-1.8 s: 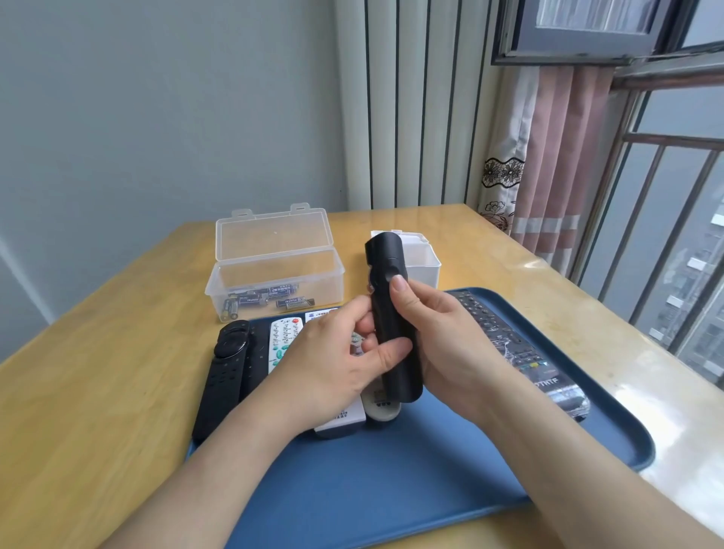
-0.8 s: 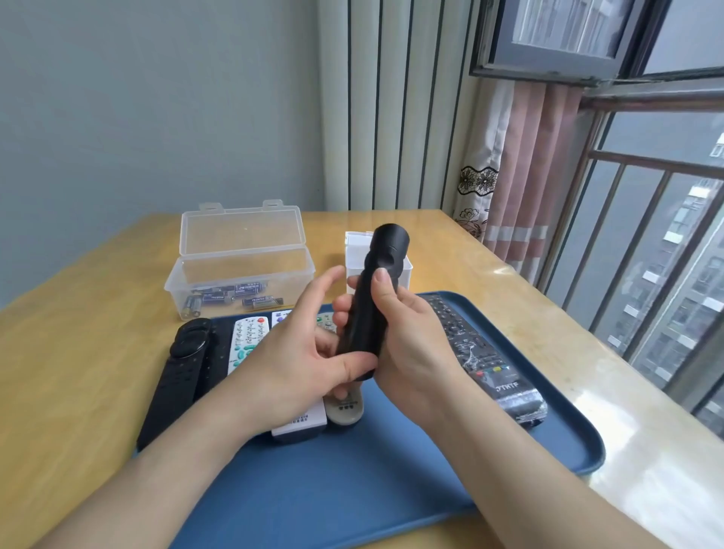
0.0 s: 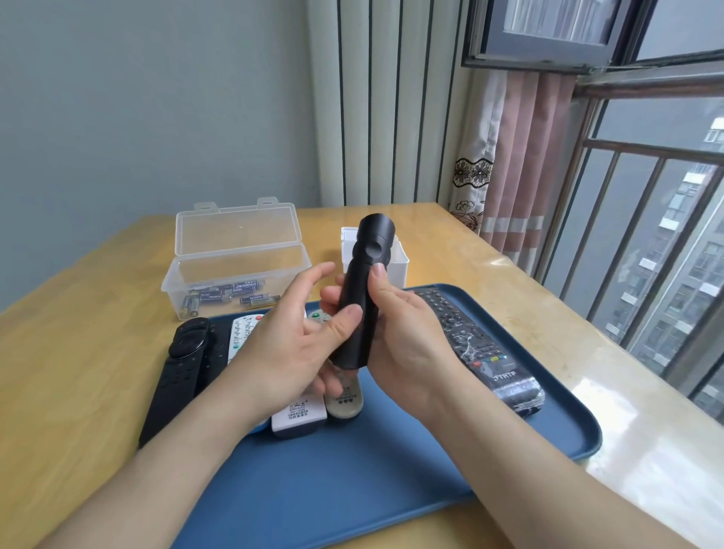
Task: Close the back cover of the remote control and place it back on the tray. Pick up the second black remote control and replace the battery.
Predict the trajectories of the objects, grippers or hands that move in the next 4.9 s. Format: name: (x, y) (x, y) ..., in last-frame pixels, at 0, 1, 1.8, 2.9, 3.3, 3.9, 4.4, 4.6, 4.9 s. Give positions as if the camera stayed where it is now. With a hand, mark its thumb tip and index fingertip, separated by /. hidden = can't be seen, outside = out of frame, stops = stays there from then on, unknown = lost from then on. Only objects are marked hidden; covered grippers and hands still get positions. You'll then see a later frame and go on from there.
slim black remote control: (363, 291) (379, 295) (382, 291) (374, 302) (362, 303) (366, 298) (369, 295) (364, 296) (357, 302)
curved black battery cover: (355, 323) (380, 319) (340, 484) stops
purple battery: hidden hidden (372, 333) (362, 345) (350, 347) hidden hidden hidden hidden
purple battery: hidden hidden (385, 334) (374, 343) (364, 348) (368, 343) (371, 339) (366, 340) (359, 351)
left hand: (366, 312)/(344, 261) (383, 356)/(376, 306) (346, 335)/(343, 320) (358, 357)/(351, 318) (361, 349)/(348, 306) (313, 307)/(346, 290) (362, 354)/(370, 328) (367, 363)/(373, 333) (361, 372)/(358, 352)
right hand: (368, 265)/(329, 286) (390, 263)/(358, 280) (379, 268)/(346, 275) (369, 277)/(343, 285) (360, 280)/(328, 292) (359, 276)/(333, 280) (365, 271)/(343, 281) (360, 271)/(337, 284) (356, 282)/(328, 292)

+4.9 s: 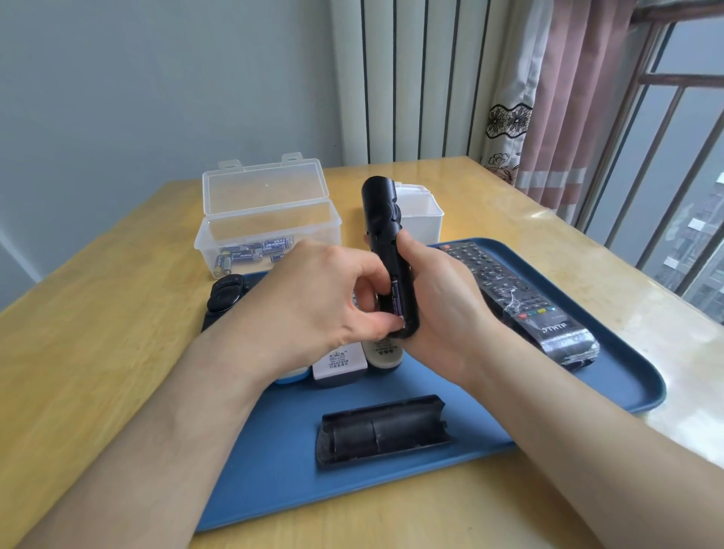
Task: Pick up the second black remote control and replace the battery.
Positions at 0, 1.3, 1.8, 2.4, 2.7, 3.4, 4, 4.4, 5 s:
slim black remote control: (390, 256) (414, 250) (414, 277) (430, 309) stops
purple battery: (398, 301) (399, 250) hidden hidden hidden hidden hidden hidden hidden
black and gold battery: hidden hidden hidden hidden hidden hidden hidden (231, 208) (287, 203)
black and gold battery: hidden hidden hidden hidden hidden hidden hidden (201, 175) (276, 202)
left hand: (402, 321)/(397, 302) (392, 254)/(398, 238) (382, 191)/(409, 184) (290, 182)/(313, 185) (250, 229)/(262, 232) (228, 271)/(227, 246) (227, 225)/(215, 230) (196, 169)/(195, 173) (289, 217)/(299, 178)
right hand: (393, 230)/(363, 242) (415, 215)/(405, 254) (446, 265)/(449, 266) (394, 231)/(381, 242) (296, 190)/(277, 201) (275, 242)/(274, 242) (224, 235)/(238, 236) (227, 198)/(231, 206) (294, 211)/(301, 213)

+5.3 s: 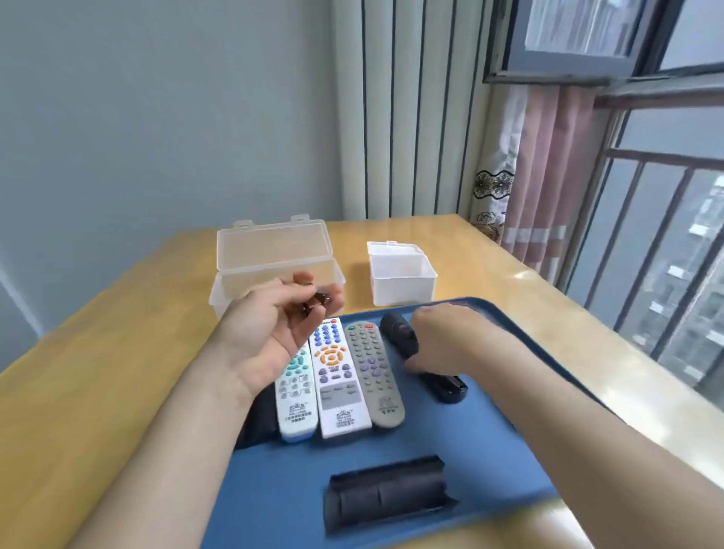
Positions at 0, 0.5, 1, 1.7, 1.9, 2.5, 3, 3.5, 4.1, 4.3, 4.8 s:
slim black remote control: (416, 355) (409, 282) (410, 306) (417, 301) (416, 296) (395, 295) (394, 307) (391, 305) (416, 296) (413, 289) (416, 300)
curved black battery cover: (387, 494) (387, 494) (387, 494) (387, 494) (387, 494) (387, 494) (387, 494) (387, 494) (387, 494) (387, 494) (393, 515)
black and gold battery: (321, 299) (376, 325) (394, 341) (402, 344) (403, 339) (388, 348) (394, 350) (388, 359) (411, 333) (407, 324) (411, 337)
black and gold battery: (309, 306) (323, 300) (350, 334) (361, 346) (360, 340) (340, 319) (364, 328) (375, 343) (402, 333) (398, 327) (401, 335)
left hand: (315, 292)/(313, 279) (375, 299)/(378, 296) (408, 356)/(408, 337) (407, 363)/(410, 335) (412, 362)/(411, 333) (396, 341)/(371, 296) (371, 295)/(372, 293) (402, 335)/(391, 319) (408, 332)/(413, 311) (412, 338)/(404, 319) (458, 466)/(433, 449)
right hand: (409, 360)/(429, 348) (380, 264)/(379, 278) (402, 276)/(384, 292) (409, 272)/(389, 286) (408, 267)/(386, 281) (368, 317)/(348, 276) (382, 290)/(358, 289) (384, 284)/(357, 289) (402, 278)/(384, 275) (389, 310)/(388, 279) (393, 309)/(381, 284)

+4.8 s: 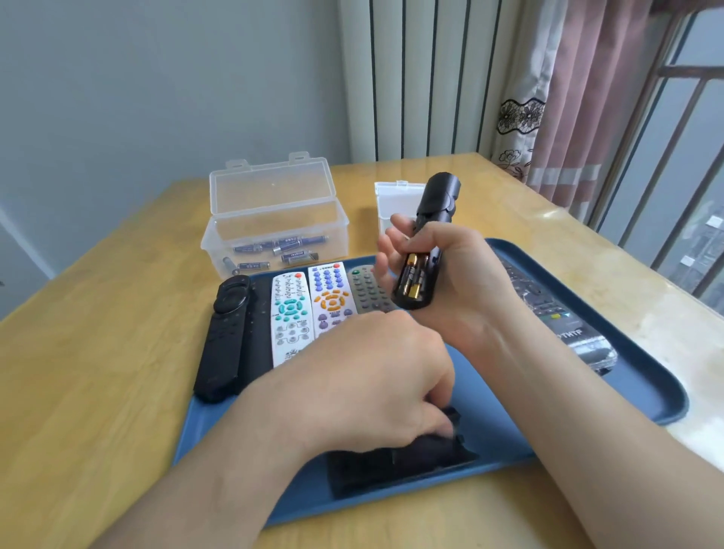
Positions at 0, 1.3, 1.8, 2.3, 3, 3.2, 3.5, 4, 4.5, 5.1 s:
slim black remote control: (427, 240) (399, 241) (391, 239) (390, 251) (387, 227) (372, 229) (336, 248) (343, 252) (331, 275) (437, 265)
curved black battery cover: (396, 462) (436, 278) (391, 272) (395, 280) (390, 262) (381, 264) (375, 281) (384, 263) (367, 281) hidden
black and gold battery: (419, 277) (409, 302) hidden hidden hidden hidden hidden hidden hidden hidden
black and gold battery: (407, 275) (397, 302) hidden hidden hidden hidden hidden hidden hidden hidden
left hand: (468, 414)/(441, 396) (475, 378)/(471, 242) (416, 356)/(424, 213) (429, 344)/(414, 221) (428, 308)/(393, 191) (433, 323)/(382, 171) (344, 228)/(306, 178) (302, 211)/(296, 225) (301, 218)/(326, 239) (394, 303)/(404, 299)
right hand: (398, 246)/(384, 218) (448, 200)/(378, 202) (420, 191)/(362, 227) (396, 203)/(361, 233) (378, 205)/(350, 228) (371, 210)/(346, 235) (353, 213)/(304, 247) (414, 183)/(355, 238) (384, 191)/(347, 261) (429, 294)/(409, 270)

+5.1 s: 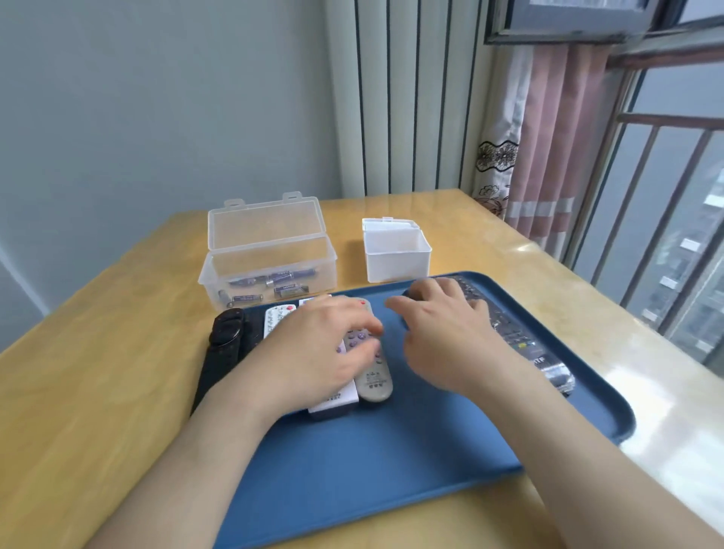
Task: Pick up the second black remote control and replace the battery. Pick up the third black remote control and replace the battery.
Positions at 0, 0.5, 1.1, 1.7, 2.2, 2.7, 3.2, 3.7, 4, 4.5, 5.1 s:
slim black remote control: (414, 301) (454, 318) stops
grey remote control with black back: (368, 351) (368, 351) (370, 347) (343, 294) (350, 285) (360, 286) (393, 295) (369, 292) (367, 295) (357, 299) (355, 297)
black battery cover with white label: hidden hidden hidden (374, 305) (370, 322) (372, 317) (378, 449) stops
purple battery: hidden hidden hidden hidden hidden hidden (392, 305) (368, 307) (365, 309) (352, 305) (304, 289)
purple battery: hidden hidden hidden hidden hidden hidden (403, 306) (380, 307) (377, 309) (369, 315) (369, 310)
left hand: (377, 335)/(387, 332) (373, 348)/(368, 321) (358, 353)/(351, 346) (348, 271)/(350, 289) (359, 279)/(363, 262) (382, 318)/(376, 284) (372, 344)/(389, 332) (370, 319)/(359, 286) (371, 321)/(363, 290) (363, 309)/(352, 278) (310, 281)/(332, 253)
right hand: (411, 326)/(392, 303) (402, 302)/(385, 291) (351, 357)/(362, 323) (357, 263)/(329, 283) (365, 288)/(329, 293) (368, 281)/(350, 297) (396, 264)/(375, 283) (382, 266)/(351, 283) (380, 270)/(351, 287) (369, 269)/(342, 288) (368, 268)/(332, 290)

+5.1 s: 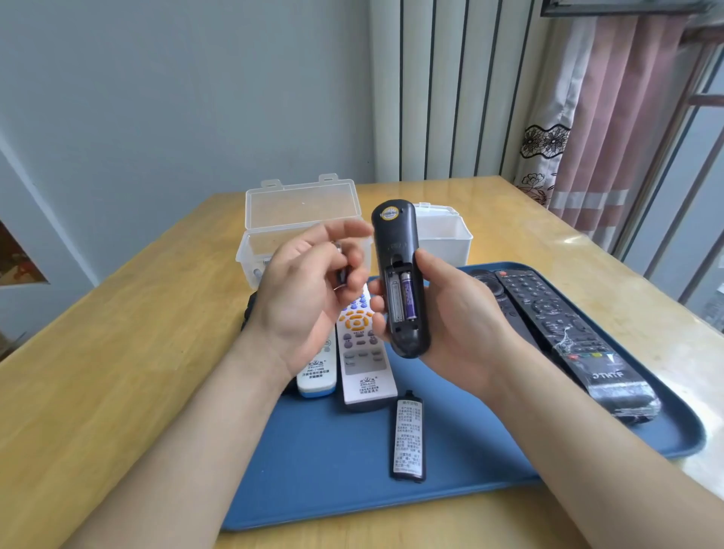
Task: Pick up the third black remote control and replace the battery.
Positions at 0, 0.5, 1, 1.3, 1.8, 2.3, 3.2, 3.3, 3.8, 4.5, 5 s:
grey remote control with black back: (400, 278) (409, 275) (404, 277) (403, 274) (416, 273) (447, 257) (408, 220) (396, 221) (369, 232) (332, 207) (315, 230)
purple battery: (407, 295) (414, 295) (409, 294) (408, 292) (421, 286) (382, 268) hidden hidden hidden hidden hidden
left hand: (348, 261)/(374, 233) (413, 306)/(419, 270) (411, 307)/(409, 281) (401, 305)/(409, 279) (418, 294)/(434, 286) (384, 255)/(411, 254) (344, 202)/(353, 219) (327, 209)/(331, 235) (357, 243)/(343, 273) (259, 249)/(272, 261) (275, 258)/(275, 257)
right hand: (408, 251)/(370, 272) (416, 254)/(381, 263) (413, 257)/(381, 267) (411, 256)/(384, 263) (423, 255)/(391, 267) (401, 257)/(402, 255) (393, 241)/(398, 231) (380, 238)/(383, 230) (353, 247)/(355, 236) (318, 228)/(314, 218) (305, 244)/(312, 247)

